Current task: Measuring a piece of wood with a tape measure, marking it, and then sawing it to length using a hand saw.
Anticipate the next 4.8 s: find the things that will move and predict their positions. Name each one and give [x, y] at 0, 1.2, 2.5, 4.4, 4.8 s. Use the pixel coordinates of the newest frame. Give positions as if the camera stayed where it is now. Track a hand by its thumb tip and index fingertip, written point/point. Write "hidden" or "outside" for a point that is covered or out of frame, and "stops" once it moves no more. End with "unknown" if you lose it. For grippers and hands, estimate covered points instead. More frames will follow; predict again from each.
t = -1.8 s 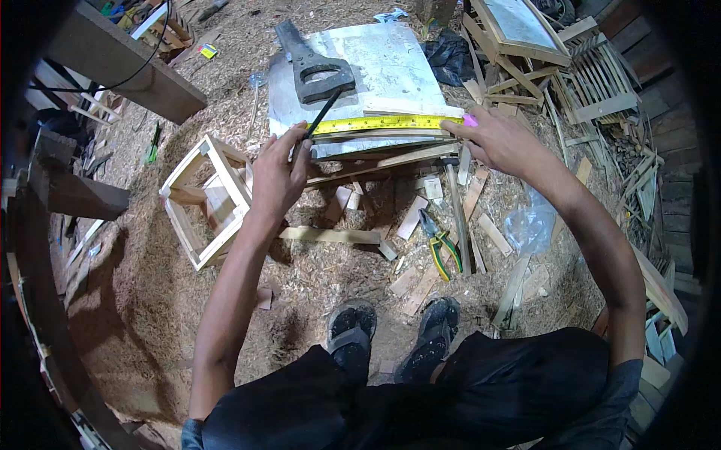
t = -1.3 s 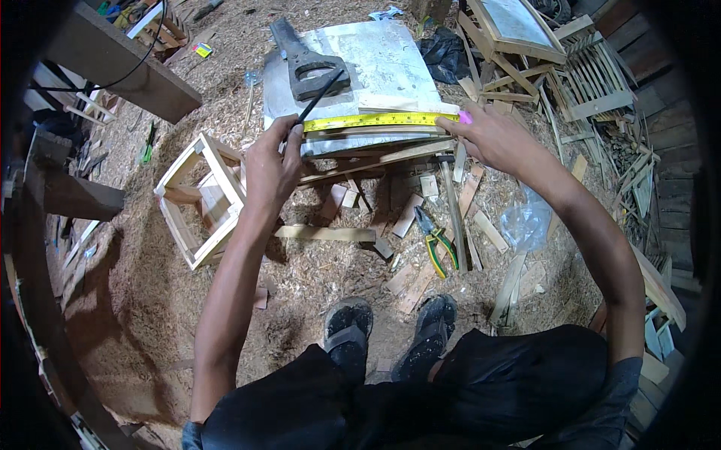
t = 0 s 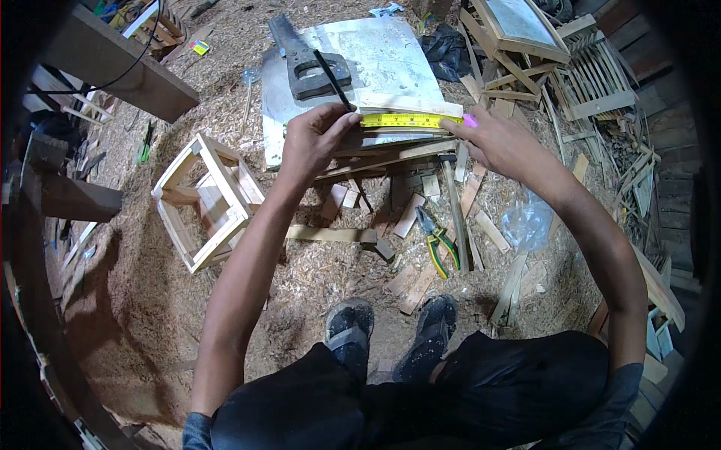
right hand: [473, 144]/[443, 121] [476, 141]/[447, 119] [475, 141]/[462, 110] stops

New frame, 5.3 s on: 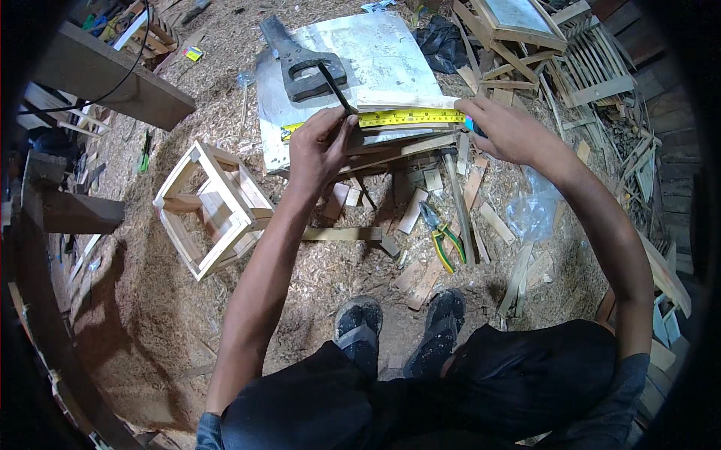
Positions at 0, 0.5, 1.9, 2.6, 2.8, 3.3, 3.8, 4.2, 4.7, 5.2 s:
pink tape measure with yellow blade: [470, 124] [470, 124] [441, 230] [459, 235] stops
black pencil: [335, 89] [338, 89] [416, 203] [418, 209] stops
longer tan wood strip: [377, 127] [377, 127] [377, 127] [354, 126] [362, 122] [367, 119] [489, 189] [447, 206] [386, 184] [330, 154]
short pale wood strip: [408, 100] [408, 100] [408, 100] [408, 100] [408, 100] [412, 100] [517, 140] [484, 182] [439, 186] [439, 186]
left hand: [354, 119]/[348, 115] [356, 120]/[349, 116] [416, 224]/[413, 222] [328, 136]/[323, 115] [329, 135]/[325, 115] [337, 135]/[332, 115] [443, 190]/[444, 172] [415, 210]/[412, 192] [348, 184]/[353, 162] [293, 169]/[293, 144]
right hand: [476, 134]/[461, 103] [478, 134]/[462, 104] [432, 245]/[449, 208] [399, 129]/[394, 102] [396, 128]/[392, 107] [398, 109]/[396, 97] [517, 157]/[524, 144] [484, 183]/[490, 170] [329, 82]/[328, 73] [327, 82]/[317, 69]

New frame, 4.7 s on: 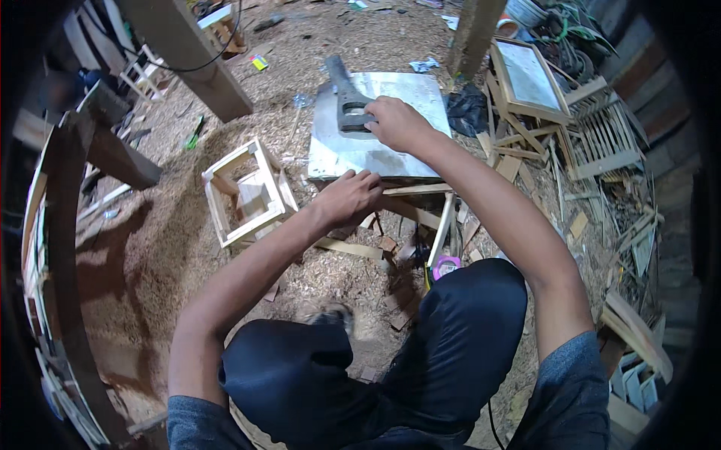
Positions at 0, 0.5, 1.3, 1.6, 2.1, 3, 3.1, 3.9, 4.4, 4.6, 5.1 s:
hand saw: [349, 97] [352, 95] [403, 156] [390, 185] [386, 184] [384, 180] [384, 181] [383, 185] [385, 188] [384, 187] [383, 193]
longer tan wood strip: [397, 206] [359, 188] [391, 171] [397, 175] stops
left hand: [367, 205]/[376, 190] [328, 182]/[333, 163] [363, 169]/[363, 151] [371, 174]/[370, 157] [370, 178]/[371, 165] [365, 188]/[376, 162] stops
right hand: [372, 123]/[373, 116] [370, 123]/[365, 111] [402, 214]/[400, 225] [388, 233]/[386, 247] [381, 226]/[382, 244] [382, 219]/[384, 238] [380, 221]/[383, 241] [376, 232]/[377, 246] [380, 236]/[379, 252] [380, 234]/[380, 250] [380, 242]/[379, 256]

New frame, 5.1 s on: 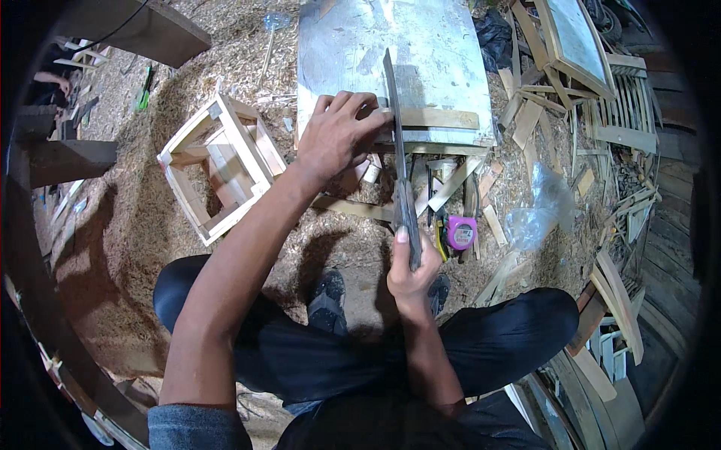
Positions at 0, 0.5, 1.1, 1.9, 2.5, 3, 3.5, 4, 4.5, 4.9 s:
hand saw: [400, 157] [404, 144] [404, 158] [452, 151] [421, 155] [417, 156] [417, 154] [416, 156] [418, 157] [415, 168]
longer tan wood strip: [406, 117] [408, 114] [407, 117] [402, 114] [425, 122] stops
left hand: [365, 142]/[389, 113] [364, 143]/[391, 113] [385, 125]/[381, 101] [383, 124]/[381, 100] [400, 128]/[399, 106] [401, 129]/[400, 106] [399, 132]/[404, 112] [397, 129]/[397, 118] [387, 140]/[402, 119] [388, 137]/[402, 116]
right hand: [400, 227]/[397, 240] [405, 220]/[398, 231] [405, 230]/[399, 242] [441, 232]/[422, 241] [417, 222]/[407, 230] [416, 225]/[407, 233] [417, 226]/[407, 237] [418, 227]/[405, 237] [419, 224]/[406, 233] [415, 232]/[404, 243]

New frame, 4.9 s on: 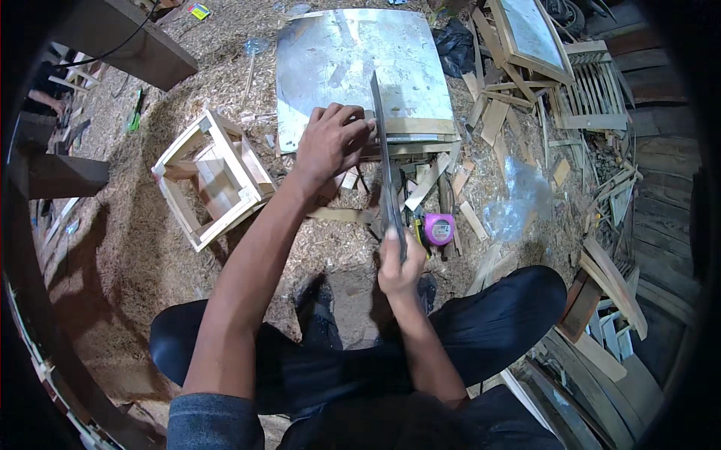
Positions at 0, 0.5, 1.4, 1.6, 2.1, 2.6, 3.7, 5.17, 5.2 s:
hand saw: [385, 166] [389, 156] [407, 141] [399, 127] [389, 123] [393, 148] [398, 159] [393, 135] [397, 127]
longer tan wood strip: [390, 126] [393, 129] [391, 105] [389, 105] [393, 105] [395, 113] [397, 114] stops
left hand: [360, 144]/[372, 123] [364, 145]/[374, 125] [376, 117]/[375, 97] [373, 117]/[372, 99] [378, 117]/[374, 100] stops
right hand: [391, 224]/[382, 238] [395, 219]/[387, 237] [417, 203]/[401, 219] [414, 189]/[401, 209] [406, 181]/[399, 202] [409, 209]/[400, 232] [408, 219]/[399, 237] [413, 199]/[402, 223] [413, 186]/[403, 211]

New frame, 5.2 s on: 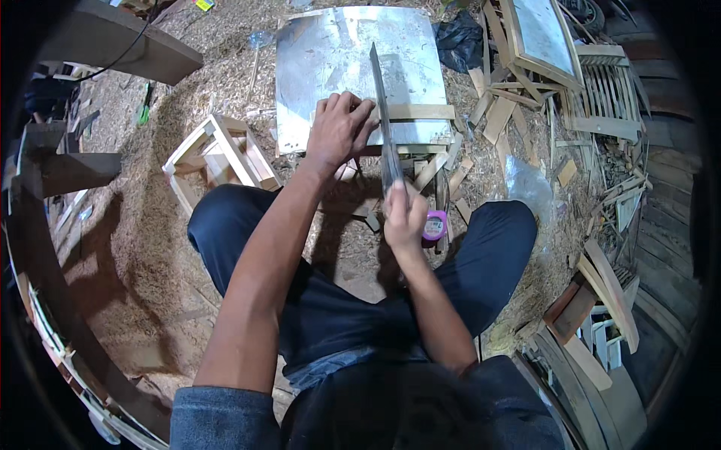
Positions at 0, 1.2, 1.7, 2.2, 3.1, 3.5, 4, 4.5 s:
hand saw: [386, 130] [393, 151] [398, 172] [394, 135] [395, 178] [393, 181] [393, 145] [392, 137]
longer tan wood strip: [391, 111] [397, 125] [399, 126] [399, 123] [395, 129] [396, 133] [399, 130] [398, 127]
left hand: [372, 122]/[369, 104] [377, 135]/[374, 120] stops
right hand: [399, 188]/[389, 210] [400, 219]/[391, 230] [406, 233]/[397, 248] [400, 205]/[391, 223] [403, 238]/[394, 250] [401, 234]/[394, 248] [400, 209]/[391, 220] [401, 206]/[392, 226]

